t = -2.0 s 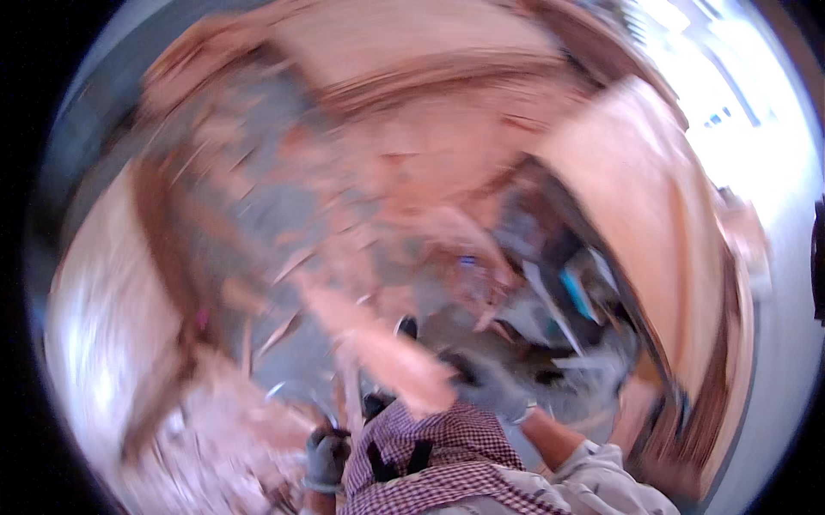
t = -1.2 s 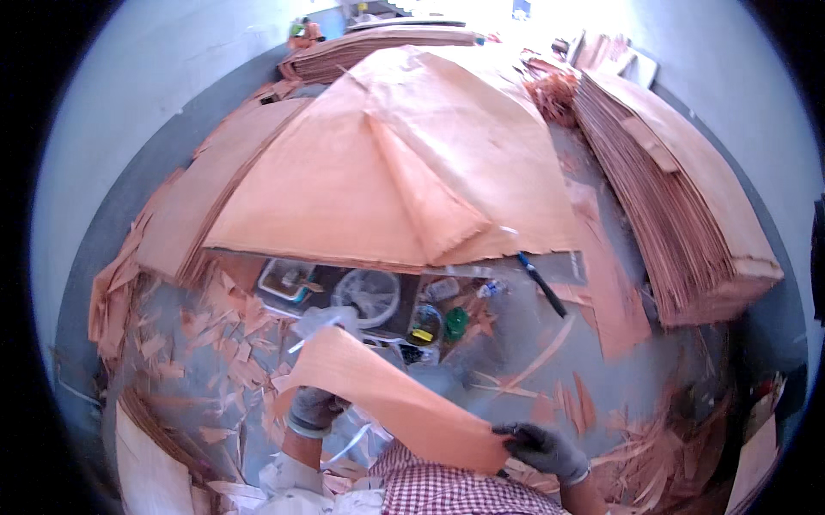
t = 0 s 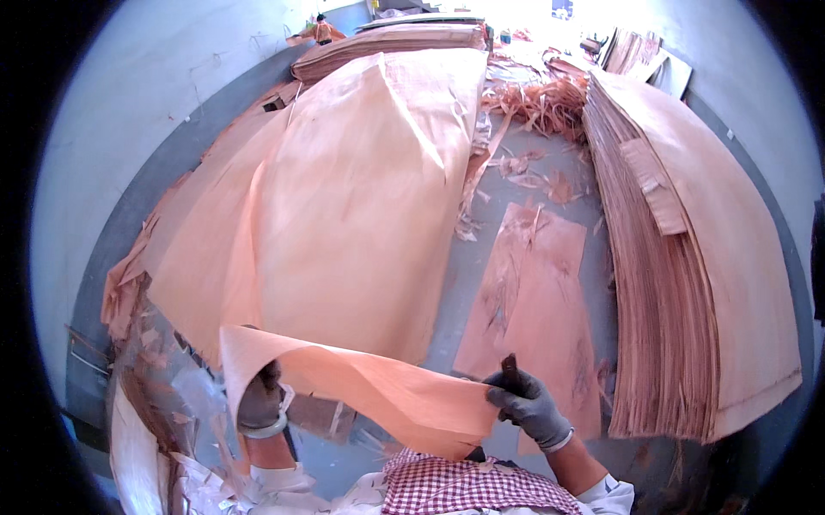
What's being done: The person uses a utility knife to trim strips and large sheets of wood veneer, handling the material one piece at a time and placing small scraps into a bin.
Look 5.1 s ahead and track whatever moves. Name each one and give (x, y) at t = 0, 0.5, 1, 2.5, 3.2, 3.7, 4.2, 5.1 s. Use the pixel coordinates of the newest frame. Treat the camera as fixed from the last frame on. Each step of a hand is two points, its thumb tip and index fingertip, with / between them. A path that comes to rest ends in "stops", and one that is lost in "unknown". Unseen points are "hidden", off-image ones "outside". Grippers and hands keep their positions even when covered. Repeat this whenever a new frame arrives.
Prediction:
narrow pink veneer strip: (351, 379) (367, 159) (383, 169) (397, 161) (405, 219) (404, 205) (407, 166) (387, 133)
black utility knife: (511, 371) (573, 241) (560, 164) (482, 104) (498, 112) (475, 105) (491, 119) (473, 109)
large veneer sheet: (355, 212) (355, 212) (355, 212) (392, 132) (408, 153) (394, 151) stops
white tape strip: hidden hidden (368, 210) (436, 172) (435, 247) hidden hidden hidden
left hand: (254, 353)/(265, 352) (297, 184)/(300, 190) (346, 170)/(345, 177) (447, 162)/(443, 178) (404, 228)/(408, 235) (411, 216)/(417, 217) (414, 187)/(418, 186) (417, 145)/(403, 148)
right hand: (493, 392)/(489, 388) (564, 250)/(557, 254) (562, 170)/(555, 173) (475, 104)/(475, 106) (495, 114)/(494, 118) (465, 102)/(468, 105) (481, 116)/(482, 119) (463, 105)/(465, 110)

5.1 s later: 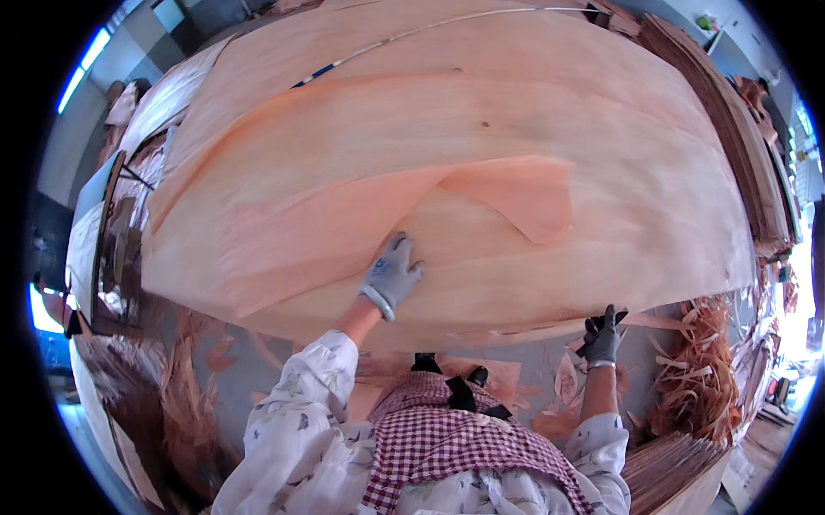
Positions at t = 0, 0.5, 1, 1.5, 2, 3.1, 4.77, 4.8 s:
narrow pink veneer strip: (389, 206) (345, 232) (408, 233) (419, 240) (414, 182) (382, 186) (392, 185) (390, 185)
black utility knife: (608, 327) (608, 333) (599, 360) (552, 231) (556, 176) (465, 176) (537, 173) (524, 171)
large veneer sheet: (451, 212) (393, 204) (467, 201) stops
left hand: (418, 266)/(408, 239) (399, 280)/(393, 268) (413, 265)/(394, 231) (385, 257)/(387, 246) (391, 169)/(394, 160) (442, 176)/(444, 161) (467, 176)/(443, 159) (467, 176)/(443, 159)
right hand: (611, 307)/(612, 308) (607, 311)/(602, 315) (590, 352)/(586, 356) (550, 239)/(546, 227) (546, 190)/(545, 186) (482, 185)/(487, 182) (542, 180)/(531, 173) (533, 178)/(519, 169)

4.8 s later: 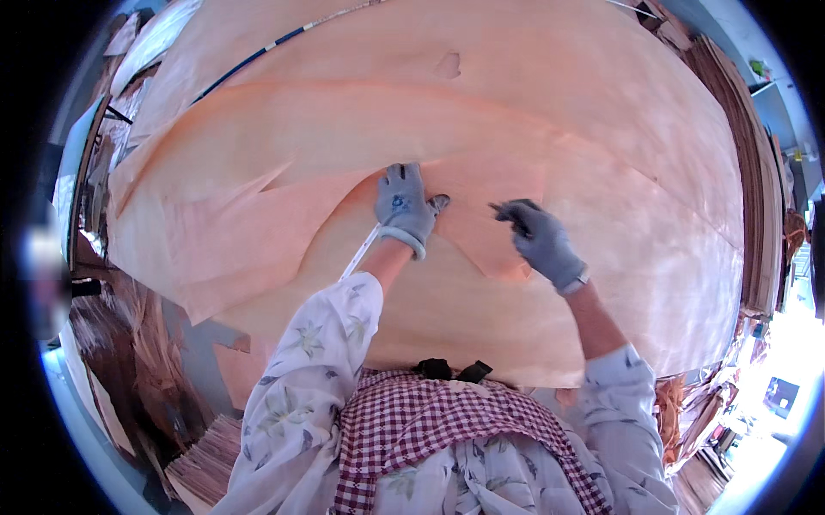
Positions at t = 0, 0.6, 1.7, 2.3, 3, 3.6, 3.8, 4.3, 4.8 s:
narrow pink veneer strip: (351, 191) (351, 198) outside (453, 11) stops
black utility knife: (511, 216) (476, 213) (471, 219) (501, 294) (557, 285) (549, 242) (540, 238) (539, 236) (519, 230)
white tape strip: (360, 254) hidden (317, 133) (293, 316) (429, 292) (464, 278) (461, 278) (460, 278) (443, 274)
small pink veneer patch: hidden hidden (456, 199) (477, 208) (477, 208) (465, 203) (463, 202) (465, 200) hidden
left hand: (441, 199)/(416, 173) (304, 199)/(294, 198) (376, 205)/(384, 183) (383, 320)/(397, 282) (435, 227)/(453, 205) (477, 232)/(484, 221) (478, 237)/(481, 221) (487, 239)/(507, 219) (469, 240)/(485, 221)
right hand: (520, 229)/(505, 212) (497, 228)/(480, 211) (495, 235)/(479, 214) (478, 312)/(457, 293) (535, 299)/(525, 301) (532, 245)/(526, 236) (523, 244)/(517, 236) (523, 246)/(521, 250) (499, 246)/(494, 240)

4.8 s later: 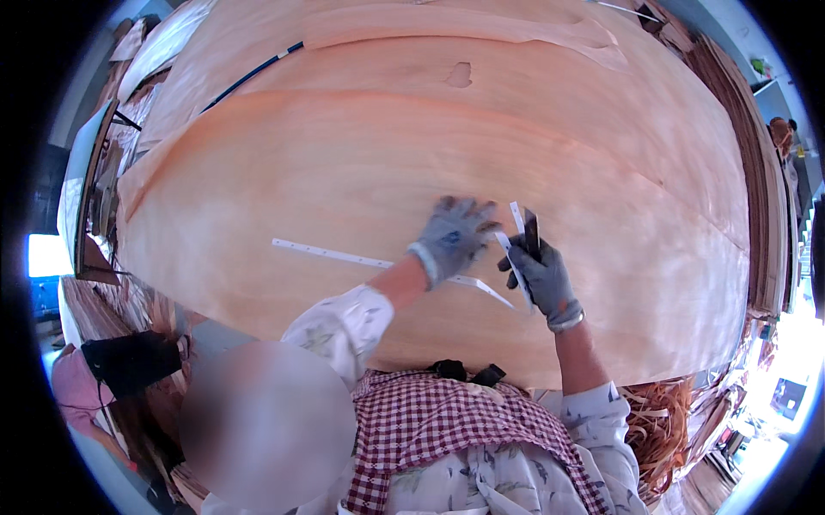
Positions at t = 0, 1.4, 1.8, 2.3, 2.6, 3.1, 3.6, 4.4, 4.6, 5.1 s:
black utility knife: (531, 236) (559, 276) (199, 397) (161, 388) (137, 348) (138, 284) (148, 223) (140, 227) (139, 226) (146, 232)
large veneer sheet: (438, 232) (438, 232) (438, 232) (438, 232) (438, 232) (159, 264) (152, 266) (138, 243) (138, 237) (143, 237)
white tape strip: (458, 279) (381, 345) (204, 380) (169, 386) (149, 348) (162, 259) (156, 259) (140, 251) (137, 242) (144, 128)
left hand: (482, 246)/(497, 227) (430, 270)/(443, 255) (207, 414)/(209, 402) (161, 404)/(161, 398) (134, 368)/(137, 363) (116, 333)/(120, 327) (115, 301)/(117, 300) (130, 228)/(135, 231) (125, 226)/(127, 229) (102, 113)/(105, 112)
right hand: (512, 251)/(506, 246) (535, 310)/(536, 272) (204, 410)/(194, 390) (165, 397)/(164, 392) (139, 355)/(139, 350) (139, 223)/(141, 218) (145, 226)/(149, 223) (134, 237)/(143, 219) (134, 233)/(142, 225) (144, 231)/(148, 232)

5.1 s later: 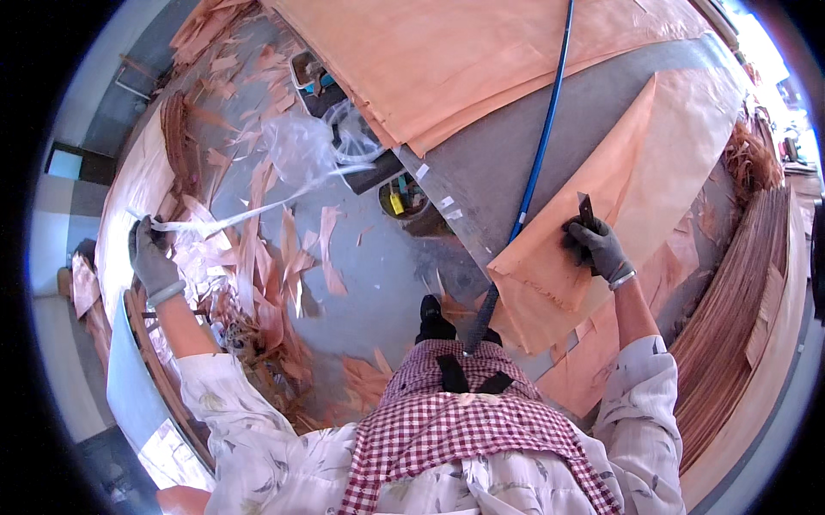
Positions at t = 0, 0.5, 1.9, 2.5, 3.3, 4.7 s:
large veneer sheet: (619, 200) (622, 199) (670, 196) (677, 262) (669, 378) (654, 361)
long blue and white pole: (548, 129) (548, 129) (562, 84) (643, 135) (648, 386) (595, 367)
white tape strip: (264, 210) (419, 234) hidden hidden (494, 300) (494, 300)
left hand: (144, 224)/(152, 219) (410, 197)/(415, 199) (547, 248)/(552, 239) (583, 291)/(590, 282) (636, 435)/(638, 428) (606, 419)/(608, 414)
right hand: (574, 226)/(567, 229) (565, 223)/(560, 225) (465, 314)/(485, 283) (461, 393)/(470, 386) (480, 485)/(482, 480) (436, 495)/(440, 489)

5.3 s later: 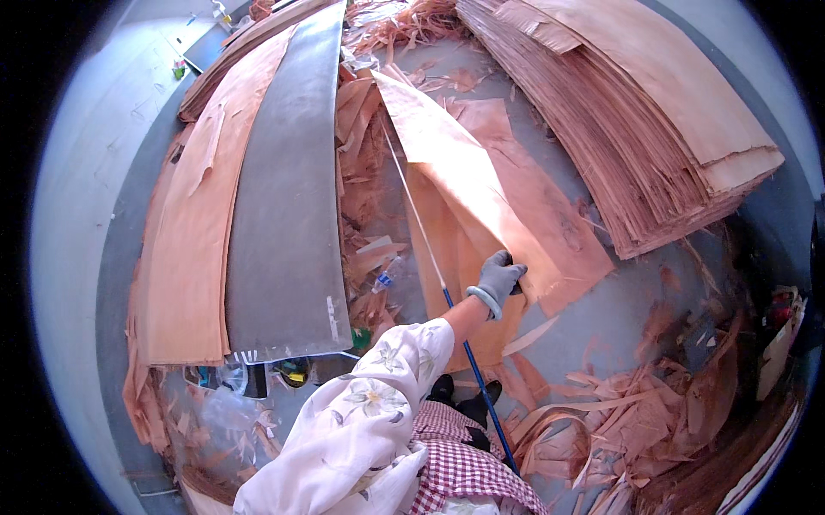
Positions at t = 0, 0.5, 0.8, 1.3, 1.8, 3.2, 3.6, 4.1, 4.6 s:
black utility knife: hidden hidden hidden hidden hidden (547, 390) (683, 351) (748, 220) hidden
large veneer sheet: (464, 206) (466, 198) (463, 202) (437, 219) (430, 232) (471, 212) (646, 177) (713, 130) (738, 88)
long blue and white pole: (462, 335) (488, 355) (501, 365) (510, 397) (508, 344) hidden hidden hidden (793, 218)
left hand: (525, 266)/(524, 260) (522, 263)/(521, 258) (495, 264)/(495, 259) (415, 300)/(417, 296) (402, 330)/(404, 322) (455, 238)/(457, 236) (622, 158)/(602, 149) (683, 64)/(682, 56) (714, 43)/(714, 34)
right hand: outside/(553, 511) outside outside (522, 461)/(524, 459) (502, 345)/(505, 335) (531, 401)/(543, 368) (683, 357)/(673, 326) (752, 223)/(737, 205) (782, 153)/(771, 143)

